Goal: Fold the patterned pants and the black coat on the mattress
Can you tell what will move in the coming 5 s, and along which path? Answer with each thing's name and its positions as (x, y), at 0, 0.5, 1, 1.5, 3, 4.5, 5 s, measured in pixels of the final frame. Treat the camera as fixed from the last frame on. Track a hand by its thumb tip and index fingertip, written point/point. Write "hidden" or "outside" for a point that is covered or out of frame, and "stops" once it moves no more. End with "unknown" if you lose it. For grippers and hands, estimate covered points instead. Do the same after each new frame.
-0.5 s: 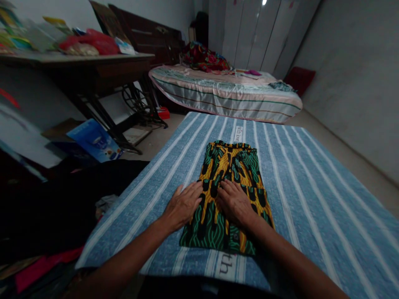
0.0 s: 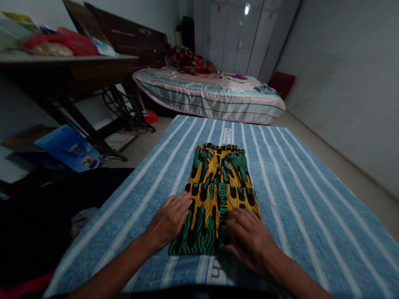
green, yellow and black patterned garment: (219, 195) (219, 195) (219, 193) (218, 168) (218, 169) (217, 197) (219, 211)
left hand: (186, 211)/(195, 201) (196, 258)/(212, 228) (189, 252)/(210, 223) (194, 174)/(198, 177) (207, 147)/(204, 145) (195, 224)/(192, 219) (219, 229)/(213, 232)
right hand: (231, 241)/(223, 222) (238, 247)/(223, 232) (234, 238)/(219, 231) (241, 175)/(225, 178) (231, 149)/(234, 148) (225, 227)/(227, 222) (212, 176)/(212, 175)

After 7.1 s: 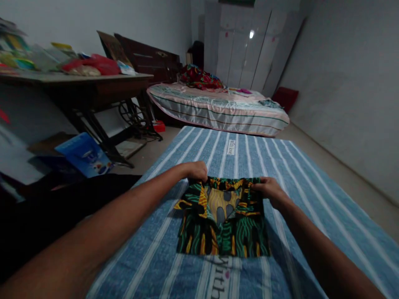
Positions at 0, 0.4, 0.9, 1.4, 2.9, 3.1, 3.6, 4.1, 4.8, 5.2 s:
left hand: (205, 182)/(206, 183) (204, 183)/(205, 184) (224, 188)/(225, 184) (225, 187)/(225, 188) (217, 179)/(216, 180) (206, 191)/(205, 194) (199, 215)/(199, 221) (207, 223)/(209, 223) (211, 231)/(215, 223) (207, 232)/(212, 224)
right hand: (251, 187)/(253, 188) (249, 188)/(249, 190) (237, 188)/(237, 181) (238, 186)/(239, 188) (245, 187)/(250, 193) (236, 205)/(239, 209) (213, 213)/(215, 215) (222, 208)/(223, 211) (223, 205)/(222, 206) (226, 205)/(222, 200)

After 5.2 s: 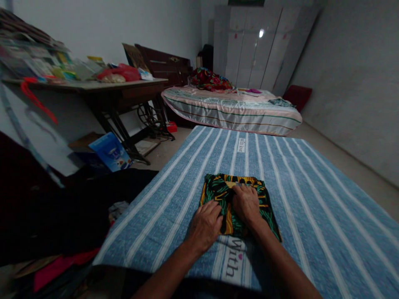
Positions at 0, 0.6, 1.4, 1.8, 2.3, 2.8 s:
left hand: (220, 217)/(224, 210) (235, 208)/(238, 207) (232, 201)/(240, 195) (235, 198)/(241, 196) (235, 198)/(242, 192) (238, 204)/(239, 182)
right hand: (237, 195)/(232, 190) (260, 195)/(251, 192) (251, 192)/(244, 191) (253, 194)/(245, 192) (250, 192)/(243, 189) (245, 192)/(240, 189)

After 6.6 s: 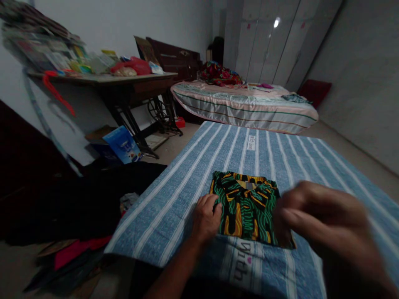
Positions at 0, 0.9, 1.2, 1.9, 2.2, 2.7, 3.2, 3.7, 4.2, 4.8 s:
left hand: (218, 205)/(222, 201) (210, 208)/(215, 205) (209, 208)/(215, 205) (219, 206)/(220, 195) (223, 198)/(226, 189) (224, 193)/(226, 185) (214, 181)/(211, 181) (219, 184)/(214, 188) (222, 184)/(216, 188) (225, 187)/(219, 188)

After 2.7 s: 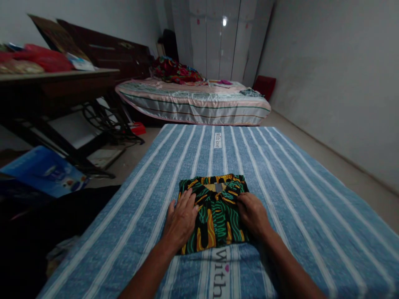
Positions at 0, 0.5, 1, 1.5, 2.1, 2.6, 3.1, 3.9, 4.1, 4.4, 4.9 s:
green, yellow and black patterned garment: (215, 211) (215, 211) (215, 212) (215, 212) (214, 212) (210, 209) (241, 168) (269, 136) stops
left hand: (194, 207)/(196, 196) (179, 199)/(177, 197) (186, 200)/(182, 205) (190, 199)/(183, 205) (192, 202)/(188, 204) (194, 198)/(193, 190) (228, 158)/(224, 152) (258, 131)/(255, 131) (258, 134)/(255, 135) (257, 137)/(256, 136) (266, 144)/(261, 138)
right hand: (240, 203)/(236, 203) (253, 197)/(252, 193) (246, 194)/(247, 198) (243, 196)/(246, 199) (242, 196)/(244, 201) (240, 191)/(236, 187) (263, 156)/(259, 152) (285, 130)/(284, 131) (284, 134)/(284, 137) (287, 134)/(287, 135) (273, 134)/(276, 135)

